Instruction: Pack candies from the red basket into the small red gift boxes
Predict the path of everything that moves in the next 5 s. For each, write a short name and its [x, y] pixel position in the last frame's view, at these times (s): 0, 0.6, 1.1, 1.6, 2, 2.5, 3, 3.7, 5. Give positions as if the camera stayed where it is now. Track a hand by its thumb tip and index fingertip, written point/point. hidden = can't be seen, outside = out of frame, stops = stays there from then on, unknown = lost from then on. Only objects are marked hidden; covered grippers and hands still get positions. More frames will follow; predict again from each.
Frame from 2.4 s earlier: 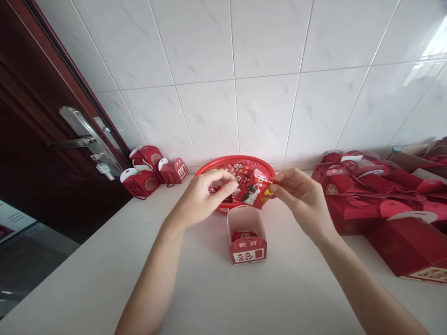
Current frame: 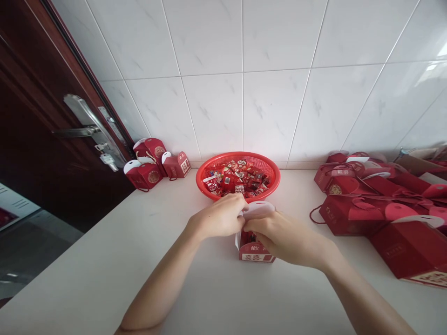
small red gift box: [256, 239] [260, 245] [256, 238] [254, 239] [256, 240] [256, 241] [265, 236] [268, 239] [273, 241]
left hand: [238, 221]/[245, 223] [239, 223]/[248, 224] [239, 219]/[245, 216] [253, 225]/[265, 211] [246, 229]/[269, 215] [253, 231]/[269, 219] [263, 219]/[264, 202] [264, 231]/[264, 221] [268, 232]/[265, 211]
right hand: [263, 230]/[262, 249] [251, 243]/[256, 257] [270, 224]/[266, 211] [264, 241]/[260, 235] [263, 246]/[258, 239] [262, 243]/[258, 240] [276, 229]/[272, 227] [276, 223]/[273, 218] [274, 225]/[273, 229]

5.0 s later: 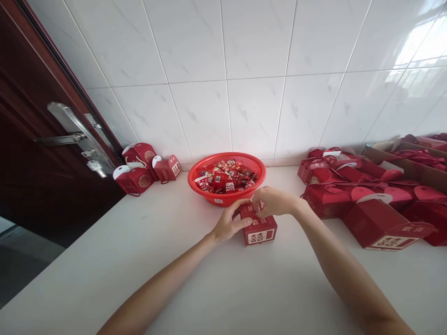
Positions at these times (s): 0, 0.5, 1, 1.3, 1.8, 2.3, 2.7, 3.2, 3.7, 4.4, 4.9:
left hand: [254, 220]/[252, 203] [257, 231]/[250, 199] [258, 231]/[254, 203] [259, 232]/[256, 206] [259, 232]/[257, 206] [260, 233]/[252, 198] [258, 230]/[252, 200] stops
right hand: [260, 214]/[259, 217] [263, 215]/[262, 215] [262, 213]/[259, 211] [261, 212]/[260, 214] [262, 214]/[260, 218] [264, 213]/[264, 213] [265, 209]/[263, 207] [264, 209]/[261, 209] stops

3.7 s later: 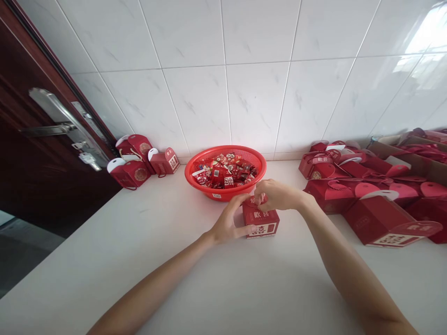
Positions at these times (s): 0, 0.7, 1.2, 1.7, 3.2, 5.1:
small red gift box: [261, 218] [261, 218] [261, 218] [261, 216] [309, 224] [367, 230]
left hand: [258, 228]/[253, 196] [257, 227]/[253, 197] [257, 225]/[254, 198] [257, 223]/[254, 199] [251, 226]/[247, 203] [255, 233]/[257, 217]
right hand: [263, 207]/[260, 209] [265, 209]/[261, 207] [263, 205]/[260, 207] [263, 197]/[262, 197] [311, 223]/[317, 200] [436, 206]/outside

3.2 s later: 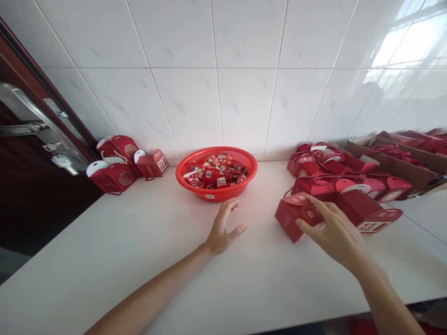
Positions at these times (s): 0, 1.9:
small red gift box: [298, 219] [348, 221]
left hand: [245, 224]/[241, 202] [249, 230]/[250, 215]
right hand: [300, 217]/[305, 196] [399, 196]/outside

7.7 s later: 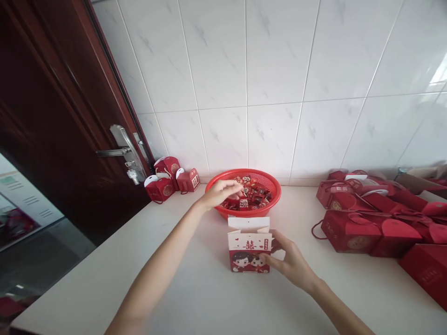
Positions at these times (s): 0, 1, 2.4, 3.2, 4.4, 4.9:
square red snack packet with white figure: hidden hidden [241, 185] [264, 184] [253, 171] [256, 171]
left hand: [242, 187]/[242, 194] [229, 176]/[230, 176] [247, 182]/[243, 182] [268, 192]/[265, 187] [251, 179]/[254, 183] [247, 176]/[252, 180]
right hand: [259, 254]/[256, 237] [273, 235]/[268, 227] [274, 231]/[270, 231] [277, 185]/[273, 196] [257, 180]/[256, 189] [263, 177]/[264, 188]

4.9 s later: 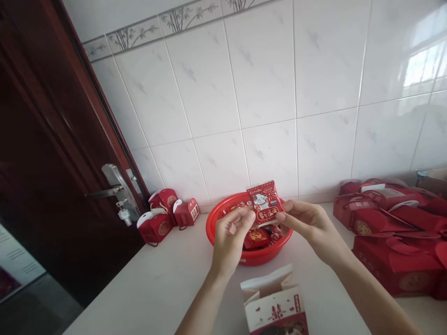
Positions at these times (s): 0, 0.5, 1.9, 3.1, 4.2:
square red snack packet with white figure: [265, 204] [265, 213] [273, 216] [277, 215] [279, 209]
small white and red candy: hidden hidden hidden [256, 209] [273, 212]
left hand: [256, 212]/[261, 213] [258, 213]/[261, 217] [240, 216]/[238, 214] [253, 214]/[258, 213] [240, 249]/[245, 240]
right hand: [276, 213]/[279, 224] [273, 213]/[273, 220] [275, 209]/[281, 217] [273, 206]/[282, 211] [273, 208]/[276, 203]

